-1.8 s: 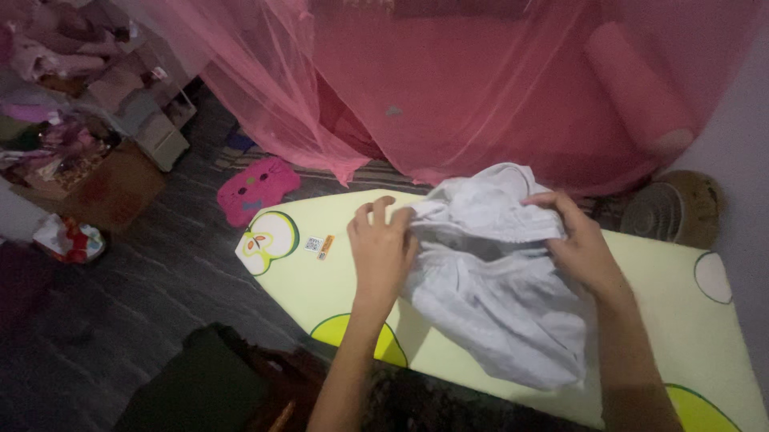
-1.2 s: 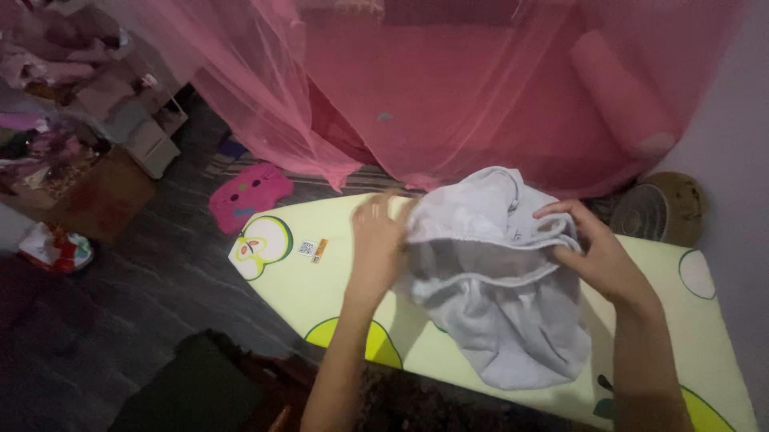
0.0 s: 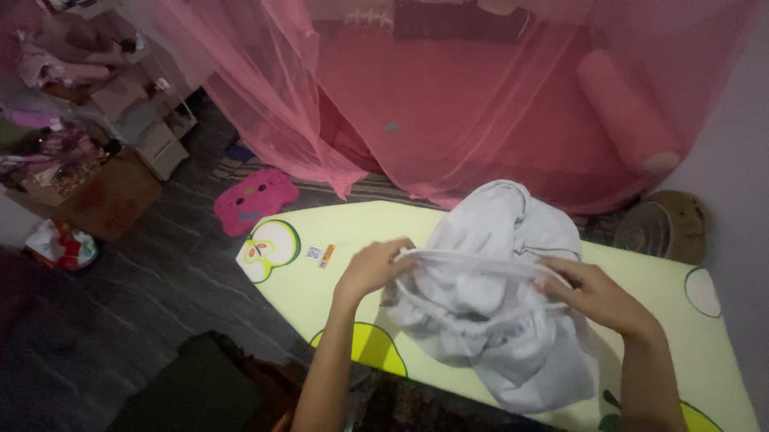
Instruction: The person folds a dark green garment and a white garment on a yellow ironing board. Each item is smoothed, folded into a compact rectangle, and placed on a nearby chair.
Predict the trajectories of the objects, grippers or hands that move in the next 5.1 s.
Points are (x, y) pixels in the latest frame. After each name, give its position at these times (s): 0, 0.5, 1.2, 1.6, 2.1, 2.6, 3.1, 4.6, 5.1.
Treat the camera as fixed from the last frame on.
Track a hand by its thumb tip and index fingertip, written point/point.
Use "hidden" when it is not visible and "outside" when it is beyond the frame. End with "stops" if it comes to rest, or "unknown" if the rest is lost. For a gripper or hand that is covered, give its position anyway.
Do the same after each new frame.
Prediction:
white drawstring pants: (499, 294) (497, 280) (461, 252) (538, 217) (508, 252) (521, 264) (513, 243) (464, 282) (473, 278)
left hand: (413, 263)/(410, 251) (502, 307)/(488, 265) (384, 280)/(367, 252) (389, 233)/(391, 212) (352, 242)/(357, 247) (349, 295)/(317, 292) (350, 238)/(363, 223) (373, 285)/(339, 266) (440, 272)/(435, 246)
right hand: (541, 285)/(535, 267) (506, 261)/(502, 232) (522, 278)/(540, 236) (602, 235)/(658, 224) (575, 285)/(579, 265) (678, 310)/(641, 288) (698, 272)/(702, 259) (608, 325)/(643, 323) (654, 316)/(680, 323)

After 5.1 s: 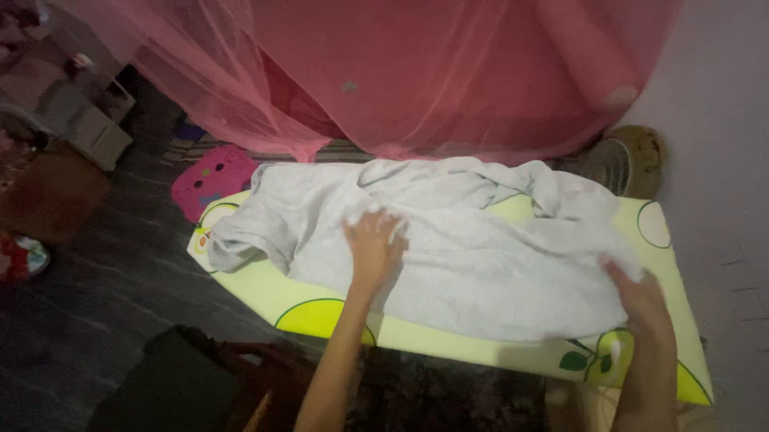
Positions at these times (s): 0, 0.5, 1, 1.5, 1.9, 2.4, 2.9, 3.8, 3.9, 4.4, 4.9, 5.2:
white drawstring pants: (433, 242) (425, 248) (411, 221) (423, 241) (427, 238) (444, 231) (430, 229) (428, 231) (427, 230) (413, 238) (405, 242) (399, 245)
left hand: (399, 241)/(391, 214) (394, 198)/(390, 192) (411, 233)/(403, 215) (398, 238)/(395, 223) (394, 221)/(397, 210) (393, 209)/(370, 161) (292, 260)/(263, 263) (256, 246)/(216, 248) (244, 246)/(211, 243) (262, 254)/(252, 263) (351, 260)/(336, 241) (468, 313)/(466, 291)
right hand: (605, 257)/(631, 261) (550, 225)/(583, 204) (629, 224)/(653, 225) (625, 257)/(642, 280) (664, 228)/(658, 236) (678, 224)/(711, 228) (539, 246)/(553, 232) (376, 302)/(376, 294) (376, 301)/(376, 294) (344, 312)/(335, 299) (432, 276)/(425, 265) (580, 284)/(583, 272)

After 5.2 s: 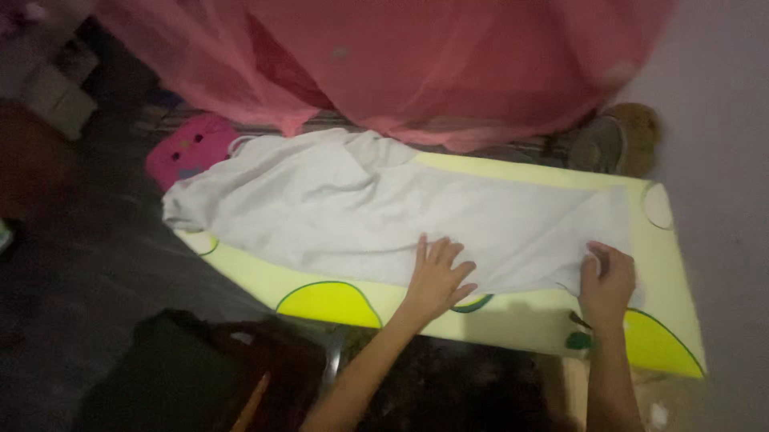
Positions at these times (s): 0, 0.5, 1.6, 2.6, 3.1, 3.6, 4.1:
white drawstring pants: (402, 216) (398, 208) (406, 226) (406, 217) (428, 236) (435, 233) (410, 214)
left hand: (474, 288)/(472, 265) (478, 277)/(509, 252) (511, 304)/(507, 293) (461, 304)/(485, 258) (470, 291)/(464, 253) (350, 203)/(330, 185) (328, 146)/(328, 137)
right hand: (588, 259)/(592, 247) (627, 268)/(645, 266) (644, 305)/(679, 295) (613, 236)/(642, 233) (613, 246)/(649, 226) (422, 176)/(422, 161) (430, 142)/(428, 135)

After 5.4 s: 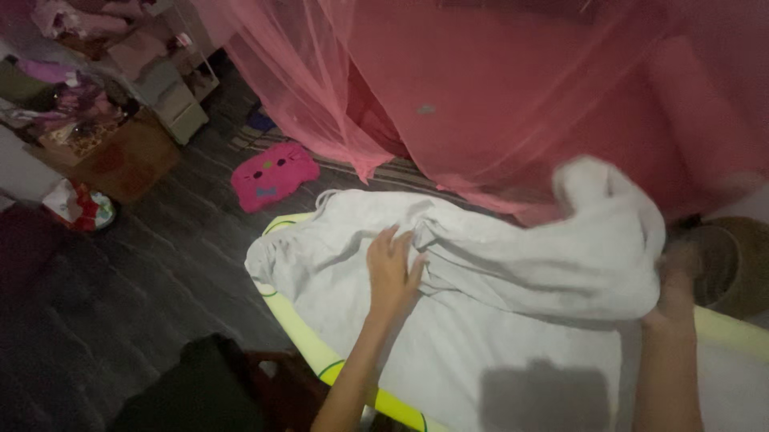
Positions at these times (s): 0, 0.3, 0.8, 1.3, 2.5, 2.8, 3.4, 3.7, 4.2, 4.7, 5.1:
white drawstring pants: (475, 300) (483, 316) (499, 328) (493, 308) (459, 283) (461, 286) (476, 322) (484, 327) (488, 326) (489, 328) (476, 322)
left hand: (426, 260)/(411, 232) (429, 273)/(404, 239) (410, 258)/(395, 234) (346, 205)/(334, 188) (251, 246)/(233, 226) (302, 237)/(296, 223) (466, 240)/(470, 216) (469, 253)/(474, 230) (437, 212)/(439, 205) (434, 251)/(439, 240) (451, 259)/(464, 248)
right hand: (671, 240)/(638, 234) (667, 269)/(671, 261) (658, 389)/(671, 396) (505, 252)/(519, 232) (433, 274)/(443, 235) (465, 231)/(469, 225) (660, 285)/(675, 286) (760, 282)/(767, 285) outside outside (767, 335)/outside

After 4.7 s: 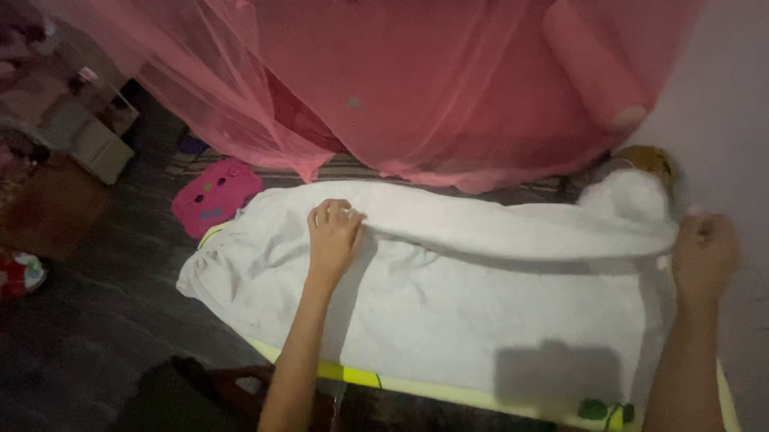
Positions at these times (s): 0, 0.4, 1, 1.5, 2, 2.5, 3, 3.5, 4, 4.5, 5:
white drawstring pants: (427, 288) (418, 286) (425, 285) (428, 282) (426, 281) (424, 282) (406, 289) (414, 290) (434, 284) (430, 292) (424, 293)
left hand: (360, 229)/(362, 217) (381, 234)/(389, 221) (361, 233)/(366, 215) (437, 270)/(442, 251) (440, 258)/(445, 252) (440, 257)/(427, 265) (449, 219)/(450, 212) (453, 206)/(451, 203) (436, 182)/(436, 163) (405, 271)/(419, 250) (409, 305)/(422, 293)
right hand: (695, 217)/(695, 233) (649, 237)/(661, 243) (739, 244)/(752, 239) (650, 284)/(658, 271) (715, 335)/(714, 322) (677, 329)/(700, 339) (630, 273)/(658, 264) (654, 281)/(672, 290) (762, 214)/(766, 216) (767, 323)/(737, 308) (704, 334)/(744, 322)

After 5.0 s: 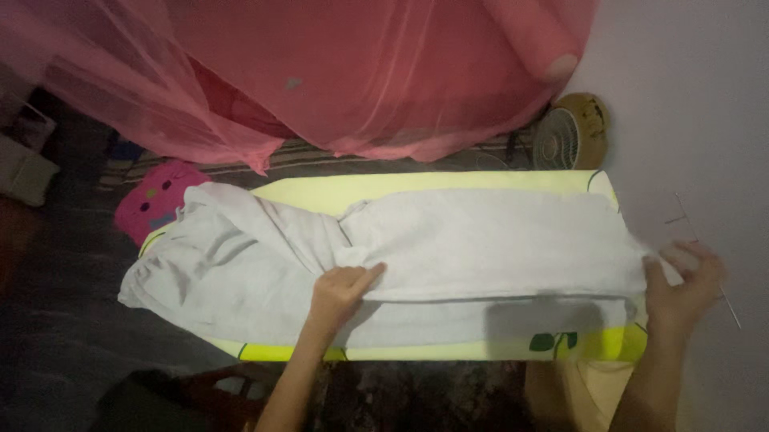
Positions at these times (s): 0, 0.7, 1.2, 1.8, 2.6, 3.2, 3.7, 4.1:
white drawstring pants: (384, 266) (412, 269) (398, 257) (385, 261) (392, 257) (398, 259) (384, 250) (385, 251)
left hand: (371, 280)/(382, 266) (355, 282)/(349, 267) (291, 207)/(261, 211) (214, 289)/(213, 301) (191, 262)/(183, 250) (230, 240)/(214, 252) (198, 212)/(198, 217) (197, 284)/(192, 279)
right hand: (642, 264)/(675, 248) (377, 242)/(375, 225) (314, 256)/(316, 237) (342, 321)/(321, 312) (337, 180)/(336, 180) (314, 277)/(318, 265) (325, 245)/(317, 230) (345, 304)/(336, 297)

